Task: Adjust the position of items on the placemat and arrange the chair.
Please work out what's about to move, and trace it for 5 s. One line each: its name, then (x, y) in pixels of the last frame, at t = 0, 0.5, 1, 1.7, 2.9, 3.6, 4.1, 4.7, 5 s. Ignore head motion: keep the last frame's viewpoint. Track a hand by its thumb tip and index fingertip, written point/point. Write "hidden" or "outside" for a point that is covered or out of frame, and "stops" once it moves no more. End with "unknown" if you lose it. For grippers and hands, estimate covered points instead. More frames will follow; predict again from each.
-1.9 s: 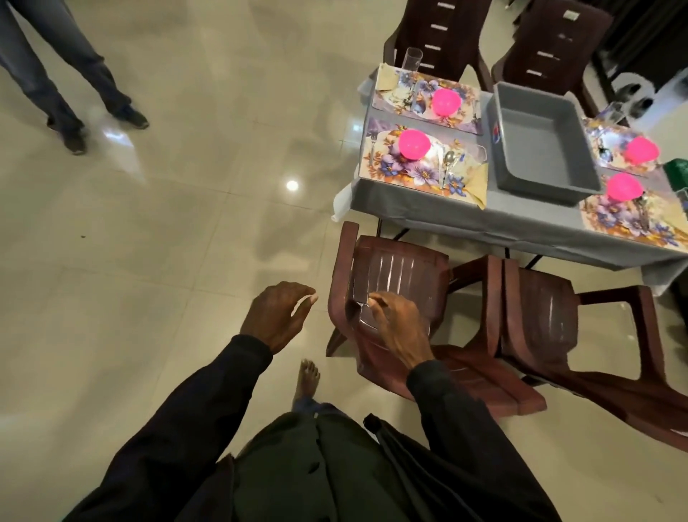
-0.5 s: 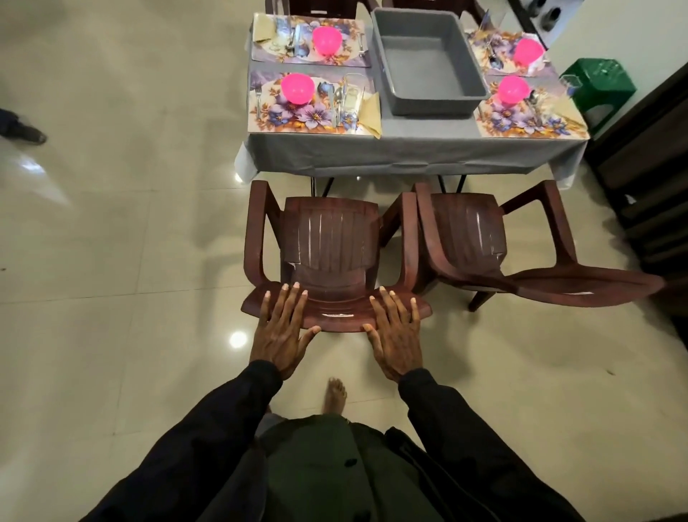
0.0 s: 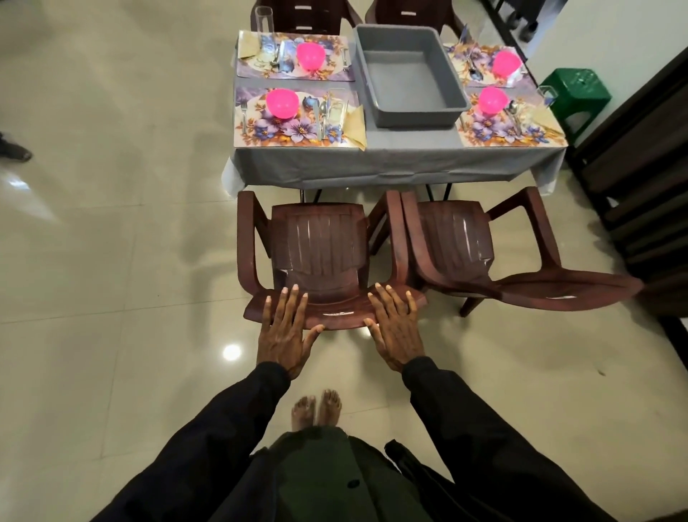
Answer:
left hand: (319, 325)/(301, 298) (318, 323)/(300, 297) (500, 298)/(477, 267) (551, 307)/(521, 277) (335, 309)/(315, 304) (154, 254)/(149, 250) (149, 152)/(153, 156) (184, 98)/(188, 90) (195, 86)/(207, 75)
right hand: (370, 319)/(375, 295) (368, 320)/(373, 296) (558, 283)/(559, 267) (577, 296)/(569, 281) (373, 297)/(367, 285) (190, 241)/(201, 236) (200, 175)/(204, 166) (214, 119)/(227, 118) (219, 118)/(244, 116)

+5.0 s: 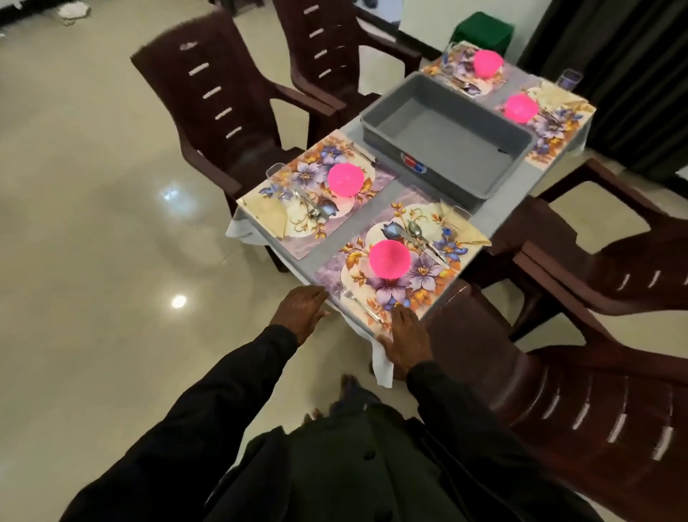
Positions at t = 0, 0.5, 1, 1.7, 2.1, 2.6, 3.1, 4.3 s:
left hand: (319, 325)/(322, 303) (322, 292)/(341, 269) (303, 306)/(329, 289) (323, 291)/(331, 284) unknown
right hand: (379, 341)/(396, 315) (374, 350)/(389, 310) (375, 333)/(394, 296) (380, 334)/(397, 297) (376, 336)/(397, 297) (373, 317)/(374, 312) (358, 322)/(361, 314) (400, 281)/(402, 277)

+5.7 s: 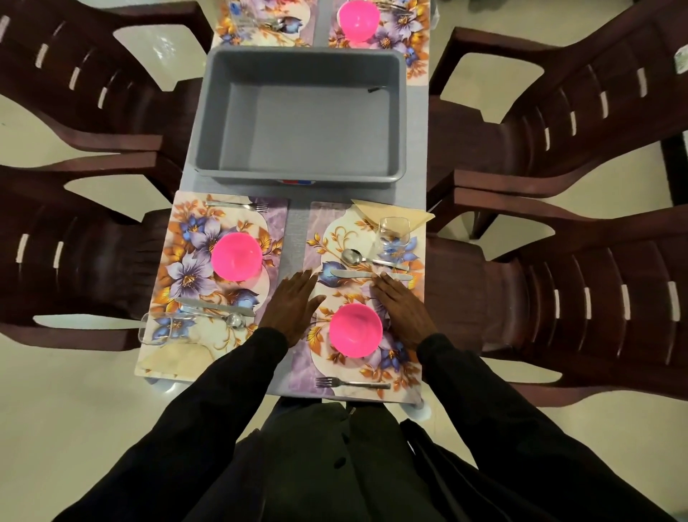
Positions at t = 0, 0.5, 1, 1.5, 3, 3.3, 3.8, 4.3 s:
clear drinking glass: (391, 237) (391, 237) (391, 237) (391, 237) (391, 237) (385, 243) (380, 252) (380, 252)
left hand: (320, 296)/(313, 279) (317, 297)/(311, 279) (318, 297)/(313, 277) (316, 297)/(312, 279) (332, 292)/(333, 269) (332, 291)/(331, 268) (332, 281)/(329, 262) (327, 249)/(333, 229)
right hand: (388, 319)/(375, 286) (388, 320)/(374, 289) (382, 313)/(381, 282) (389, 295)/(386, 270) (382, 253)/(398, 223) (380, 259)/(391, 232) (391, 266)/(394, 233) (404, 259)/(394, 225)

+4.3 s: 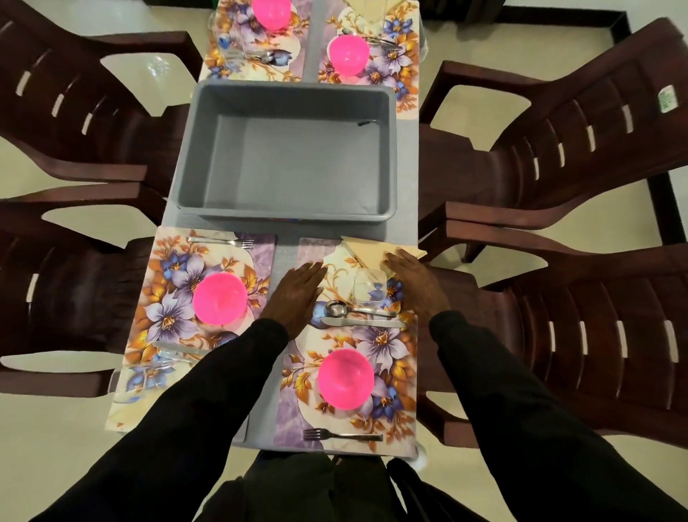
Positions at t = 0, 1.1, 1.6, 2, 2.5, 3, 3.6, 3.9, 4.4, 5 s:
left hand: (315, 290)/(322, 269) (341, 296)/(355, 259) (341, 298)/(356, 260) (335, 290)/(350, 261) (309, 290)/(308, 270) (201, 339)/(203, 311) (22, 418)/(46, 383) (43, 412)/(60, 383) (110, 340)/(117, 319) (134, 292)/(148, 286)
right hand: (397, 298)/(385, 263) (376, 292)/(375, 270) (397, 301)/(383, 283) (393, 295)/(385, 268) (411, 273)/(404, 262) (306, 327)/(305, 308) (203, 403)/(205, 384) (198, 390)/(204, 373) (213, 336)/(217, 311) (211, 322)/(228, 280)

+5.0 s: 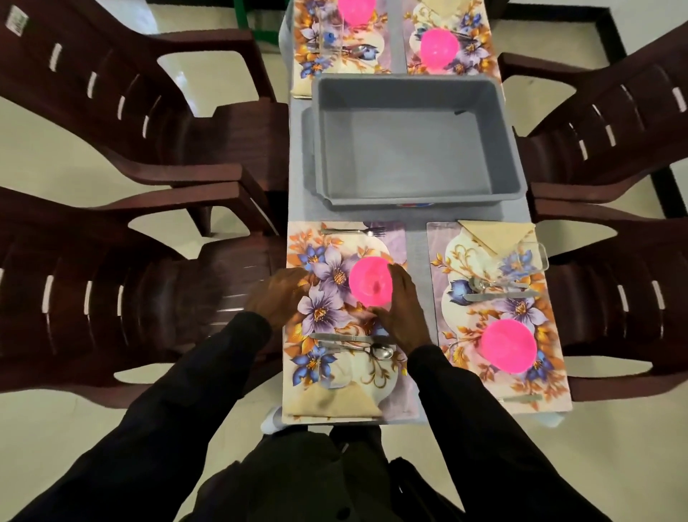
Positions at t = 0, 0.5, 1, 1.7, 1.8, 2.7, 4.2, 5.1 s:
steel table knife: (353, 339) (353, 339) (353, 340) (345, 330) (347, 328) stops
steel spoon: (368, 350) (368, 350) (368, 350) (368, 350) (368, 350) (350, 341) (363, 337) (363, 337)
clear drinking glass: (338, 369) (338, 369) (338, 369) (338, 369) (338, 369) (338, 369) (344, 352) (340, 338)
left hand: (305, 285)/(301, 281) (299, 310)/(301, 302) (305, 367)/(316, 335) (301, 372)/(316, 335) (302, 374)/(315, 333) (299, 369)/(313, 339) (287, 386)/(299, 347) (305, 439)/(324, 404)
right hand: (373, 309)/(390, 267) (355, 297)/(386, 259) (381, 390)/(384, 349) (381, 367)/(382, 339) (380, 365)/(382, 337) (371, 362)/(371, 341) (340, 372)/(351, 341) (369, 426)/(345, 400)

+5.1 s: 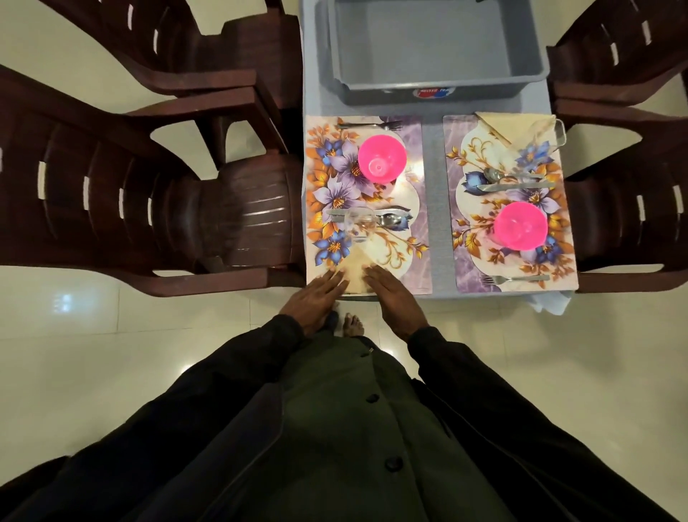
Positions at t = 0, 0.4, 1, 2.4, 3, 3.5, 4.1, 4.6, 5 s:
left hand: (329, 309)/(346, 278) (328, 308)/(345, 279) (323, 308)/(326, 277) (326, 315)/(326, 282) (188, 304)/(183, 288) outside outside outside outside
right hand: (386, 301)/(364, 276) (386, 297)/(368, 275) (396, 296)/(405, 269) (394, 302)/(408, 273) (238, 290)/(247, 279) (34, 271)/(51, 257) outside outside/(23, 170) outside

